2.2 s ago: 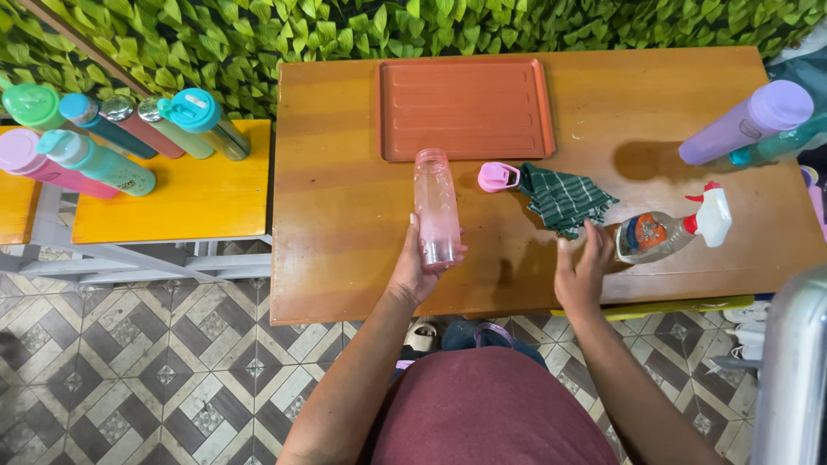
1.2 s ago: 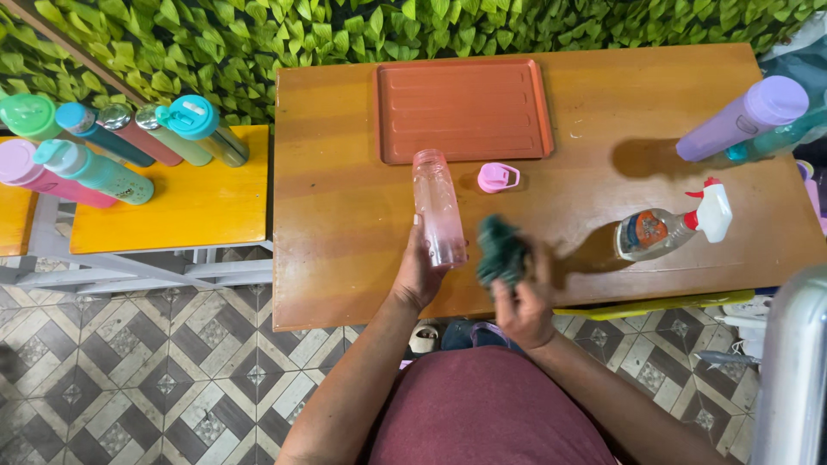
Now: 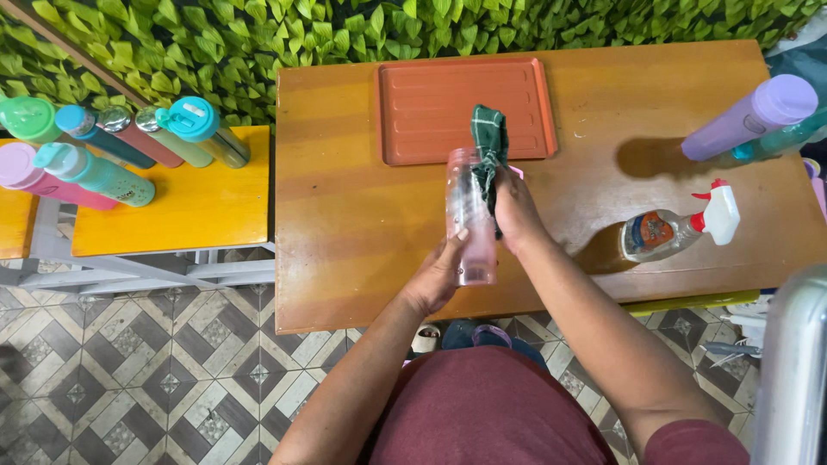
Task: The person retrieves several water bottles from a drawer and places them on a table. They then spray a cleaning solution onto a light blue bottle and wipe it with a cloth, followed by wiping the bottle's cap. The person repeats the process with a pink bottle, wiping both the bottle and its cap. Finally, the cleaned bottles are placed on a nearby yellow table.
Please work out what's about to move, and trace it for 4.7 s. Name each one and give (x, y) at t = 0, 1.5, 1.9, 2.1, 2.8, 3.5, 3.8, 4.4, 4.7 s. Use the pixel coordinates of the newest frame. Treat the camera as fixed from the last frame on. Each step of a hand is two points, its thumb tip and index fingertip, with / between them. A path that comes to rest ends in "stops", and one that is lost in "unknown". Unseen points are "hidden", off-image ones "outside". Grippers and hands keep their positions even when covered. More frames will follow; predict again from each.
translucent pink bottle: (470, 217) (455, 190) (453, 194) (470, 210) (479, 240) (443, 227) (446, 218) (479, 234) (467, 249)
green checkered cloth: (488, 152) (469, 143) (487, 240) (500, 209) (492, 166) (477, 245) (479, 268) (547, 195) (487, 223)
left hand: (461, 230)/(476, 229) (469, 196)/(469, 200) (450, 200)/(453, 194) (469, 222)/(463, 205) (494, 244)/(482, 240) (434, 209)/(447, 209) (453, 219)/(444, 199) (491, 257)/(462, 215) (481, 279)/(457, 232)
right hand: (498, 164)/(474, 174) (480, 155)/(468, 143) (496, 227)/(471, 224) (497, 215)/(479, 217) (496, 179)/(488, 179) (477, 258)/(468, 250) (482, 250)/(463, 259) (542, 211)/(524, 204) (489, 210)/(495, 218)

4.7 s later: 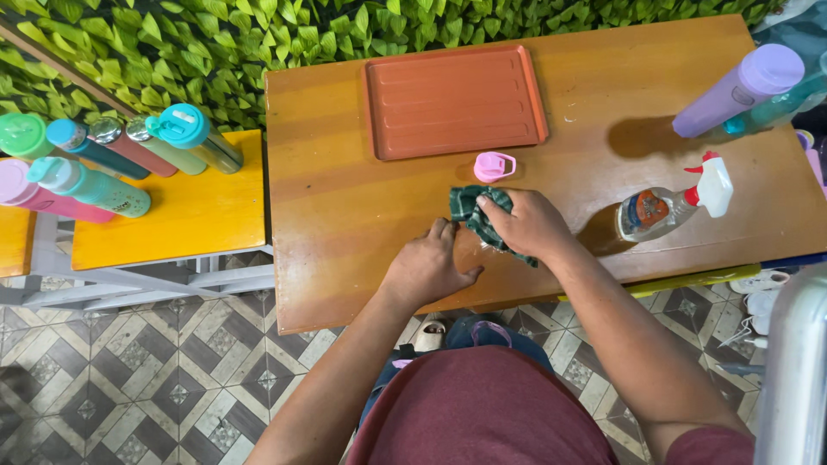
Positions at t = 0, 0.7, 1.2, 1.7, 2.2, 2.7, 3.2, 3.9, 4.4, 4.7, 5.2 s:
translucent pink bottle: (464, 243) (466, 208) (469, 201) (468, 170) (497, 166) (473, 158) (432, 198) (467, 173) (469, 149) stops
green checkered cloth: (482, 216) (494, 233) (476, 170) (491, 223) (496, 272) (455, 211) (489, 252) (515, 184) (525, 185) (514, 216) (477, 177)
pink bottle cap: (492, 167) (492, 167) (492, 167) (492, 167) (492, 167) (492, 167) (492, 167) (509, 142) (540, 120) (511, 145) (486, 175)
left hand: (480, 272)/(453, 227) (468, 212)/(440, 187) (439, 192)/(450, 185) (445, 176)/(456, 171) (509, 209)/(470, 162) (473, 218)/(468, 197) (414, 173)/(411, 195) (460, 158)/(423, 184) (469, 168)/(435, 157) (501, 163)/(486, 157) (456, 175)/(468, 165)
right hand: (482, 202)/(489, 210) (498, 198)/(468, 198) (487, 178)/(462, 186) (490, 206)/(466, 204) (496, 224)/(483, 240) (462, 231)/(468, 195) (497, 248)/(496, 255) (520, 166)/(523, 178) (535, 167)/(536, 167) (508, 208)/(513, 190) (484, 184)/(490, 176)

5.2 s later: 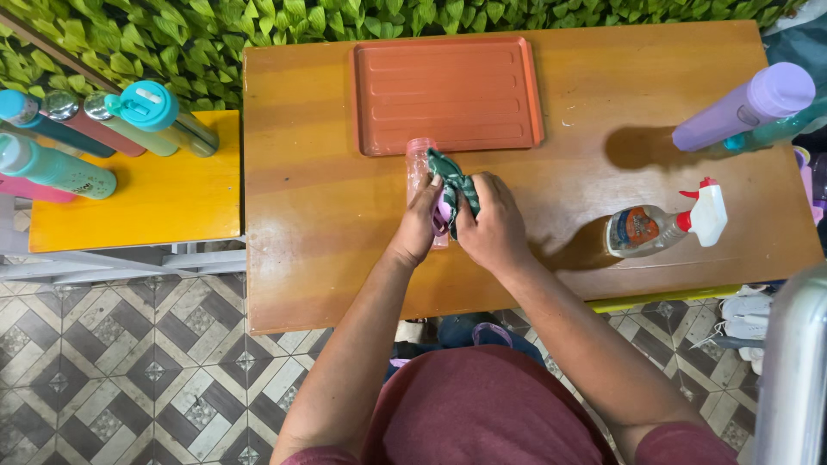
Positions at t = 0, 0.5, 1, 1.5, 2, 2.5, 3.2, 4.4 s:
green checkered cloth: (454, 186) (469, 212) (491, 231) (497, 217) (477, 241) (478, 231) (482, 209) (479, 236)
pink bottle cap: (443, 207) (446, 214) (459, 199) (443, 210) (462, 192) (457, 196) (442, 195) (422, 204)
left hand: (434, 180)/(449, 168) (441, 185)/(453, 187) (477, 203)/(459, 178) (441, 176)/(459, 192) (466, 188)/(460, 171) (449, 181)/(460, 170) (426, 185)/(442, 174) (398, 183)/(422, 180)
right hand: (461, 195)/(468, 186) (471, 205)/(463, 199) (483, 191)/(475, 202) (502, 206)/(498, 198) (476, 182)/(458, 188) (482, 173)/(465, 189) (462, 211)/(465, 203) (476, 216)/(467, 227)

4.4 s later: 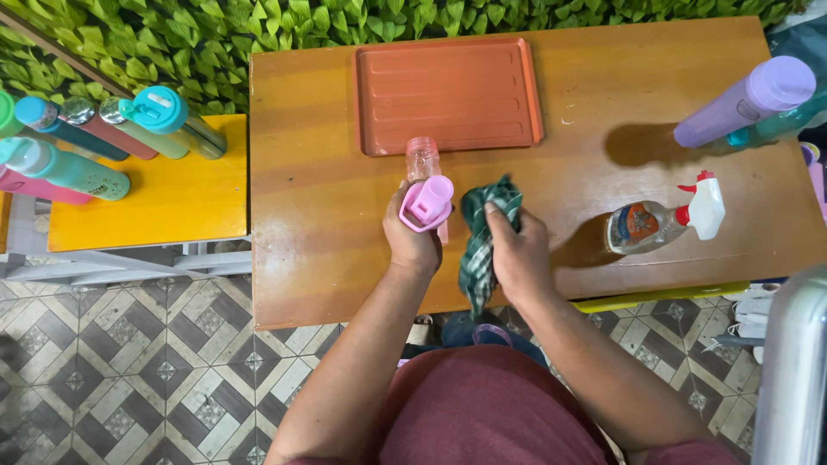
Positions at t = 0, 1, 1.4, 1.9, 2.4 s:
green checkered cloth: (485, 236) (447, 225) (521, 198) (457, 238) (476, 222)
pink bottle cap: (428, 204) (456, 200) (460, 224) (429, 204) (447, 215)
left hand: (404, 186)/(428, 182) (437, 193)/(453, 197) (452, 188)/(478, 219) (425, 189)/(448, 198) (411, 174)/(440, 197)
right hand: (481, 216)/(473, 228) (443, 251)/(456, 223) (507, 191)/(507, 185) (483, 249)/(472, 238) (470, 225)/(466, 224)

